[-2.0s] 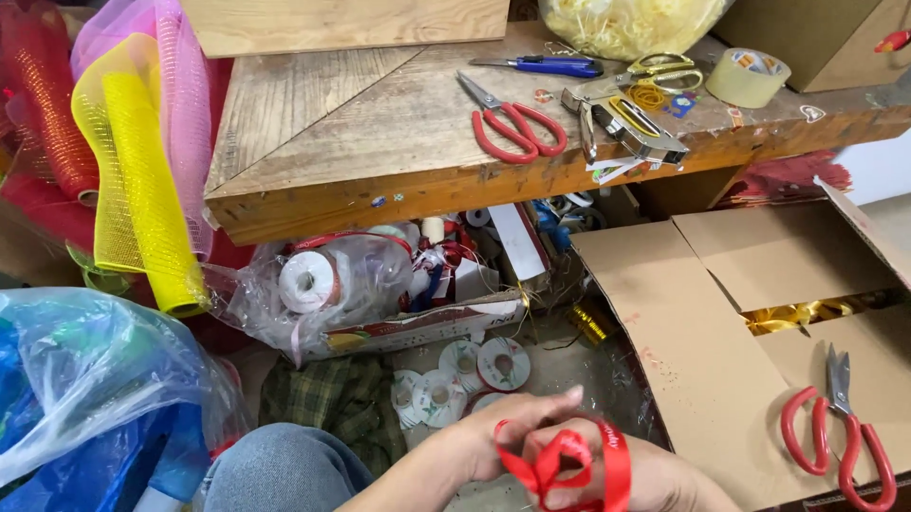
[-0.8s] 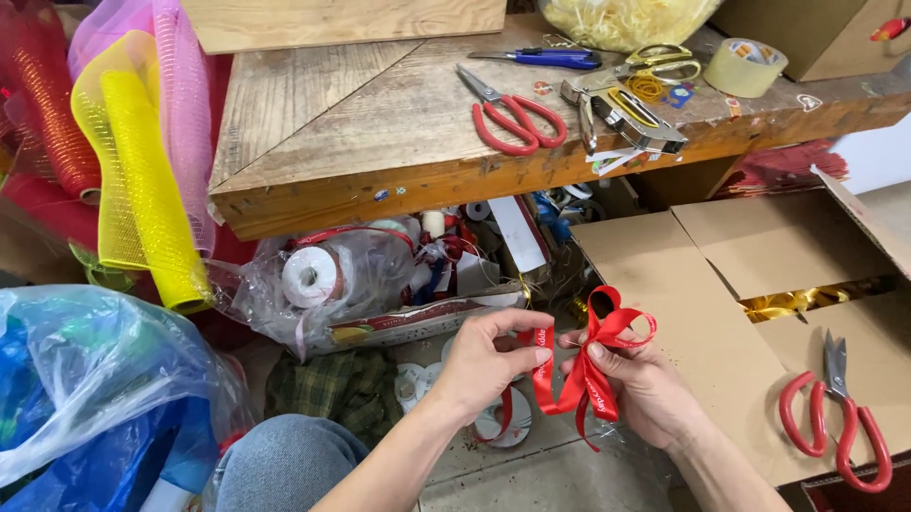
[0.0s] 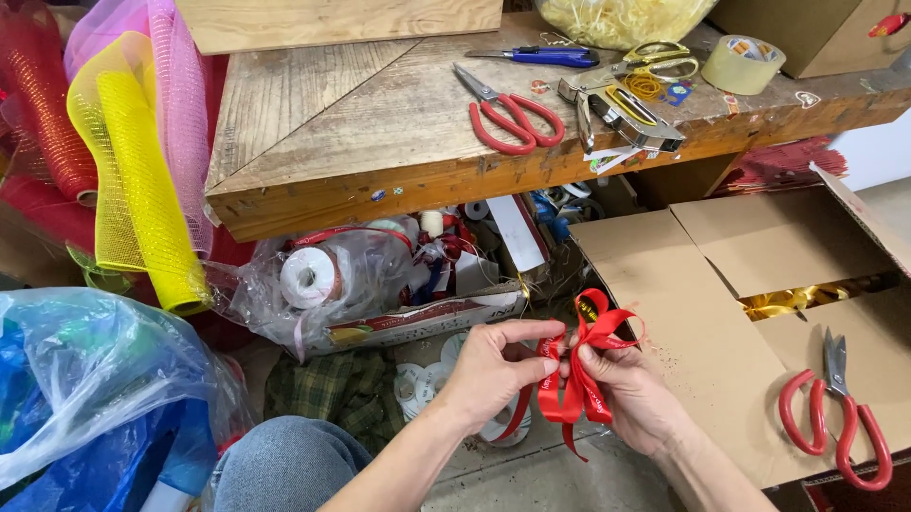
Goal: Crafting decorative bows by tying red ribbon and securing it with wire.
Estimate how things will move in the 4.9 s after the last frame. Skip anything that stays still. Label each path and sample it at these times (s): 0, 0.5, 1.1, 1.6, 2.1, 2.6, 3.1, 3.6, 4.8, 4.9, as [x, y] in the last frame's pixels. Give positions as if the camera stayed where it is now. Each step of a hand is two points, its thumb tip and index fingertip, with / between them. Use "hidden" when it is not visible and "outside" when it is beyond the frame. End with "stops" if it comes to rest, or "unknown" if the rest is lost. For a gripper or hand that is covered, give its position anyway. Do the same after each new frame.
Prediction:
red ribbon bow: [584, 358] [582, 354] [572, 349] [582, 364] [618, 370] [596, 354] [581, 353] [586, 357] [808, 282] [780, 283]
left hand: [557, 365]/[564, 328] [544, 361]/[561, 323] [549, 367]/[565, 324] [551, 377]/[578, 329] [552, 355]/[559, 352] [548, 362]/[552, 336] [552, 365]/[565, 336] [562, 366]/[572, 332] [564, 376]/[568, 342] [550, 363]/[564, 322]
right hand: [580, 351]/[567, 340] [579, 350]/[562, 334] [568, 352]/[558, 337] [566, 360]/[557, 347] [611, 371]/[597, 368] [595, 353]/[581, 350] [577, 359]/[564, 349] [580, 358]/[571, 341] [779, 276]/[791, 269] [764, 309]/[749, 287]

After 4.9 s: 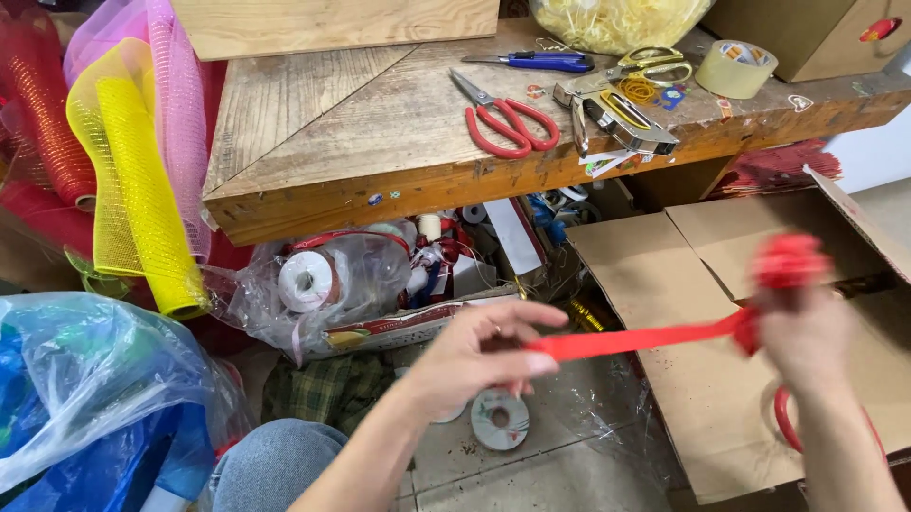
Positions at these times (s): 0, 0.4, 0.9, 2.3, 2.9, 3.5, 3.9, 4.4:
red ribbon bow: [776, 284] [552, 456] [547, 458] [578, 362] [566, 359] [571, 362] [604, 371] [607, 358]
left hand: [547, 364]/[561, 323] [530, 364]/[496, 374] [575, 389]/[583, 400] [551, 367]/[557, 326] [541, 369]/[561, 336] [546, 375]/[560, 315] [554, 365]/[551, 341] [547, 352]/[538, 326]
right hand: [761, 311]/[747, 288] [534, 483]/[504, 441] [518, 477]/[495, 467] [576, 353]/[564, 344] [559, 363]/[551, 348] [564, 358]/[560, 353] [590, 366]/[578, 364] [599, 353]/[584, 346]

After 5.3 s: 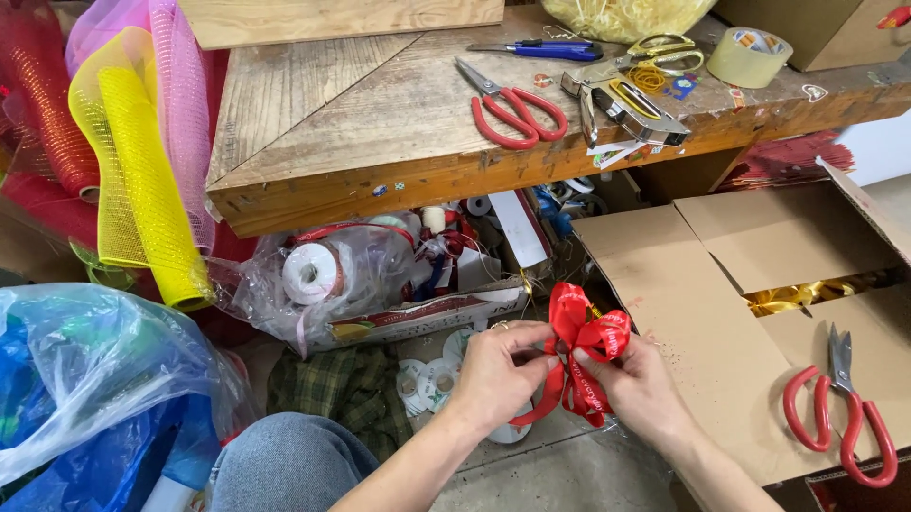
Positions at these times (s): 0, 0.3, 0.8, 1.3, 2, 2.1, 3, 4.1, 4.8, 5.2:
red ribbon bow: [584, 353] [597, 347] [576, 354] [614, 320] [505, 457] [542, 406] [582, 356] [593, 346] [582, 346] [580, 358]
left hand: [552, 360]/[567, 331] [556, 354]/[563, 317] [555, 362]/[576, 329] [562, 368]/[545, 307] [497, 321]/[500, 306] [519, 334]/[492, 370] [525, 313]/[528, 312] [559, 361]/[561, 318] [544, 362]/[557, 320] [550, 375]/[575, 335]
right hand: [578, 352]/[574, 354] [589, 344]/[572, 337] [566, 356]/[558, 347] [609, 320]/[605, 326] [508, 487]/[508, 479] [523, 425]/[512, 419] [575, 359]/[568, 354] [588, 340]/[574, 328] [578, 343]/[569, 332] [561, 355]/[552, 342]

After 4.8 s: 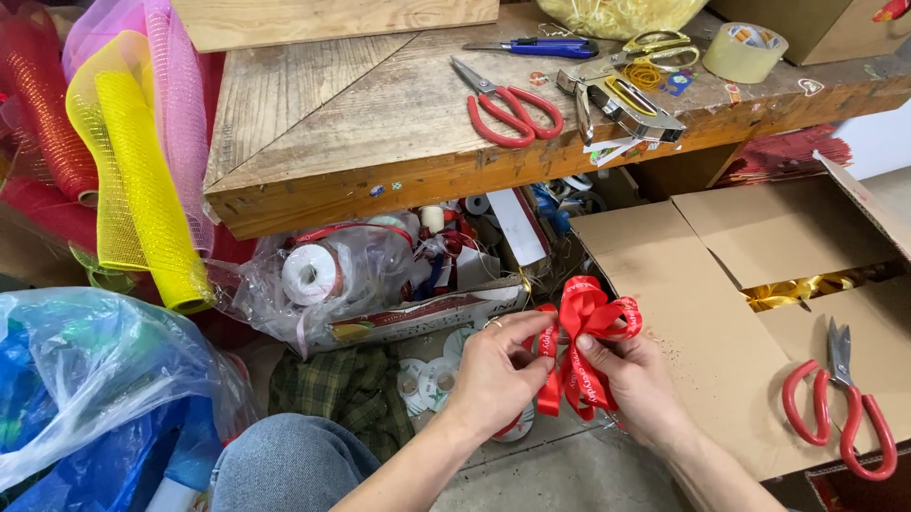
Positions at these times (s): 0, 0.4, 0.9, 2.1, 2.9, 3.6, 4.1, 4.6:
red ribbon bow: [584, 344] [582, 357] [569, 346] [441, 265] [423, 238] [460, 276] [441, 271] [454, 279]
large red-handled scissors: [838, 395] [838, 395] [838, 395] [838, 395] [838, 395] [835, 393] [818, 365] [547, 398]
gold wire twist tie: hidden hidden hidden hidden [523, 270] [465, 272] [448, 266] [462, 278]
left hand: [545, 361]/[558, 319] [551, 374]/[576, 334] [551, 346]/[555, 343] [434, 260]/[425, 261] [421, 244]/[416, 244] [456, 275]/[455, 271] [438, 270]/[433, 264] [450, 277]/[445, 275]
right hand: [579, 341]/[570, 330] [562, 353]/[553, 341] [563, 341]/[554, 339] [556, 351]/[551, 349] [528, 295]/[518, 303] [811, 358]/[834, 399] [819, 395]/[788, 352] [598, 404]/[505, 398]

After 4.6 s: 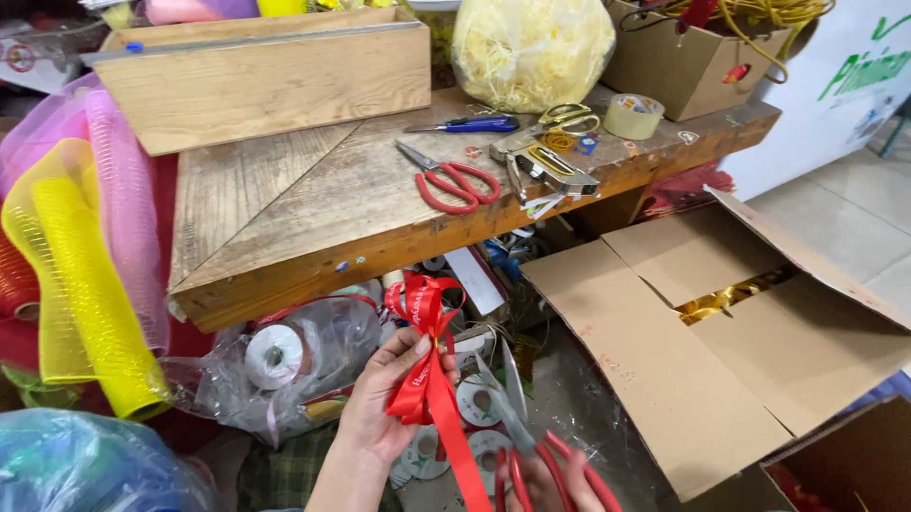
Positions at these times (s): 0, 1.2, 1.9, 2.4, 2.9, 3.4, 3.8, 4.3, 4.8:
red ribbon bow: [428, 344] [455, 348] [484, 363] [487, 364] [493, 370] [510, 368] [500, 369] [502, 369] [516, 378]
large red-handled scissors: [530, 444] [774, 392] stops
gold wire twist tie: [436, 343] [518, 362] [523, 346] [526, 352] [527, 356] [528, 360] [522, 358] [510, 363] [526, 353]
left hand: [425, 343]/[420, 342] [454, 349]/[450, 348] [482, 363]/[474, 360] [487, 363]/[471, 346] [487, 367]/[485, 367] [498, 375]/[505, 365] [492, 356]/[494, 347] [494, 358]/[495, 351] [513, 370]/[511, 358]
right hand: [576, 440]/[491, 452] [541, 354]/[527, 356] [543, 341]/[532, 338] [531, 353]/[518, 348] [504, 383]/[494, 366] [524, 366]/[513, 360] [539, 359]/[528, 357] [521, 376]/[519, 368] [531, 373]/[530, 371]

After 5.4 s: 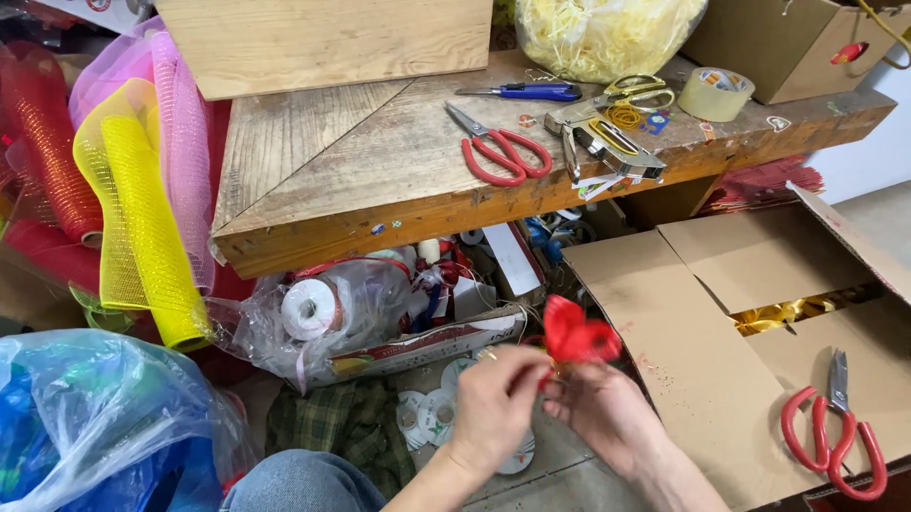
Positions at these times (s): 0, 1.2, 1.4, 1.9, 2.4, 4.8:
red ribbon bow: [572, 348] [549, 361] [555, 365] [542, 368] [542, 393] [535, 379]
gold wire twist tie: [555, 373] [549, 360] [557, 365] [547, 370] hidden [535, 370]
left hand: [540, 369]/[550, 363] [544, 366]/[528, 362] [548, 370]/[532, 372] [538, 372]/[529, 373] [536, 392]/[536, 392] [521, 369]/[522, 356]
right hand: [560, 364]/[548, 361] [565, 375]/[550, 368] [574, 370]/[572, 365] [575, 367]/[571, 351] [550, 393]/[548, 383] unknown

